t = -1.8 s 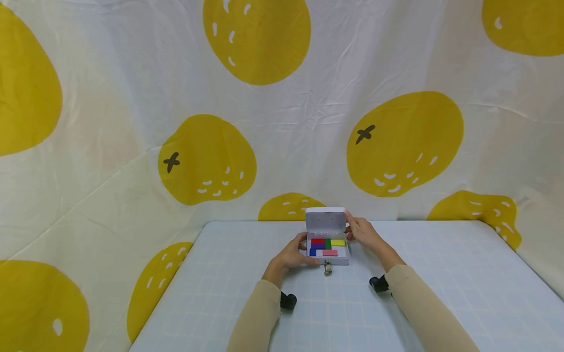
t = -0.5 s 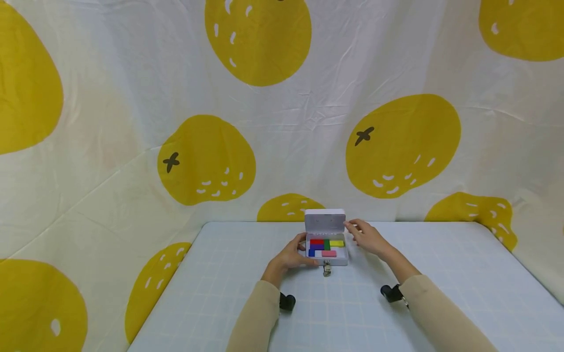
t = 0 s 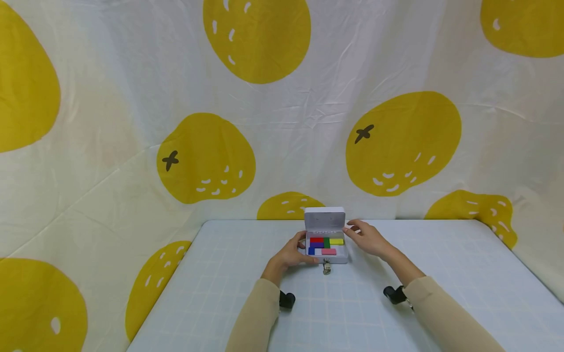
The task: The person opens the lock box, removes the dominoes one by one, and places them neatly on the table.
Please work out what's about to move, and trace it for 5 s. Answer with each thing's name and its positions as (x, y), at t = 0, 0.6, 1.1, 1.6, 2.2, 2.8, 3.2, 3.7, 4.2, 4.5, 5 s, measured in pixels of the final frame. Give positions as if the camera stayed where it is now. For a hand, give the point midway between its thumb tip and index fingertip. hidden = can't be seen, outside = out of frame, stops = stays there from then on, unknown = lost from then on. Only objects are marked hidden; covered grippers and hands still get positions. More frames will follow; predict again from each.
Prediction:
right hand: (346, 230) (334, 238) (319, 247) (313, 252) (313, 253) (313, 254) (313, 254) (312, 254) (312, 251) stops

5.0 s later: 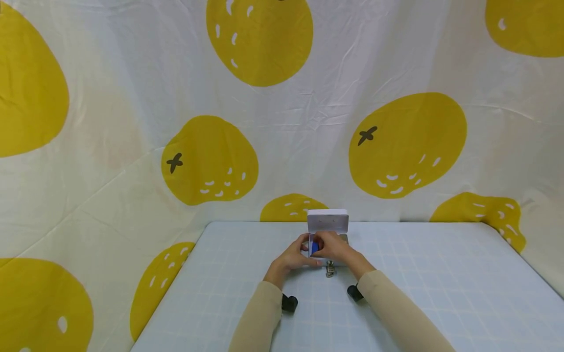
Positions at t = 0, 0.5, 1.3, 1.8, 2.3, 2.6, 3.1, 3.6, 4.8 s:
blue domino: (315, 247) (315, 247) (320, 244) (328, 242) (339, 240) (343, 240) (349, 241) (358, 243) (357, 248)
right hand: (312, 251) (313, 251) (317, 249) (326, 246) (337, 245) (341, 245) (348, 246) (355, 248) (356, 252)

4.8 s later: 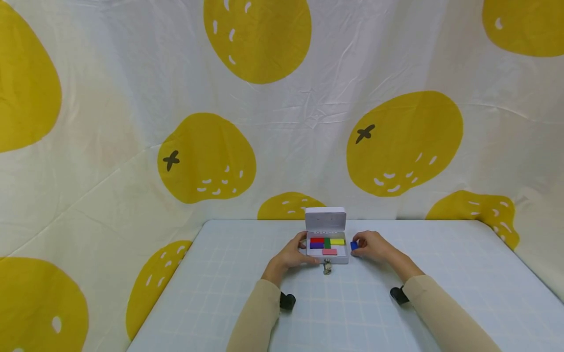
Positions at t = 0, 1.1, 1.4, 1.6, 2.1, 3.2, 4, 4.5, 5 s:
right hand: (353, 250) (355, 248) (350, 246) (345, 245) (332, 245) (317, 249) (312, 251) stops

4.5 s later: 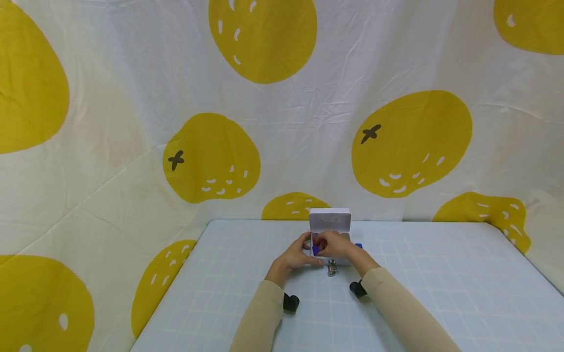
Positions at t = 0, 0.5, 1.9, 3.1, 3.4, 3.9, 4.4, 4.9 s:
purple domino: (316, 250) (315, 250) (320, 245) (343, 242) (349, 242) (359, 243) (366, 245) (370, 247)
right hand: (316, 253) (316, 253) (318, 248) (341, 247) (347, 247) (357, 248) (364, 250) (368, 252)

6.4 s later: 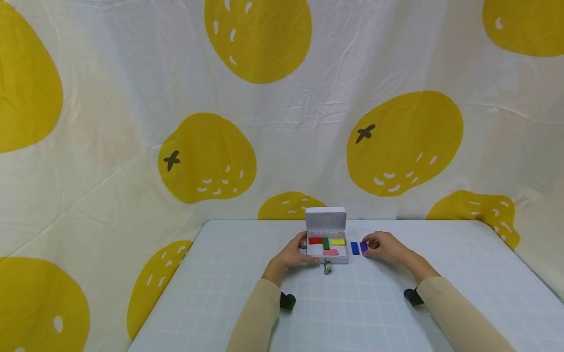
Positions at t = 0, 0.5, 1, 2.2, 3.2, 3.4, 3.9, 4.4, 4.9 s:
right hand: (364, 251) (364, 250) (364, 250) (342, 250) (320, 247) (317, 246) (314, 246) stops

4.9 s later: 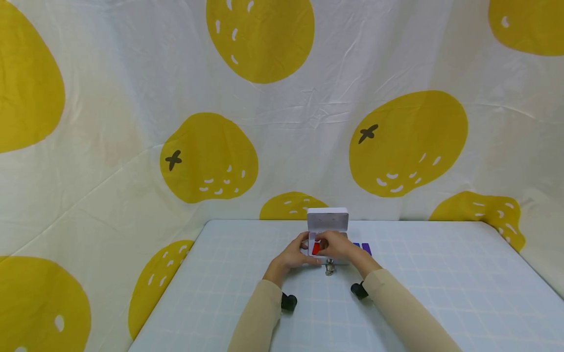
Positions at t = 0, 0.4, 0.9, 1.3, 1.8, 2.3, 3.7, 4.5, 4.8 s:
red domino: (316, 248) (316, 248) (316, 247) (317, 247) (316, 245) (318, 243) (332, 241) (345, 241) (349, 242)
right hand: (316, 250) (314, 252) (314, 251) (313, 251) (313, 249) (316, 247) (331, 247) (343, 246) (348, 248)

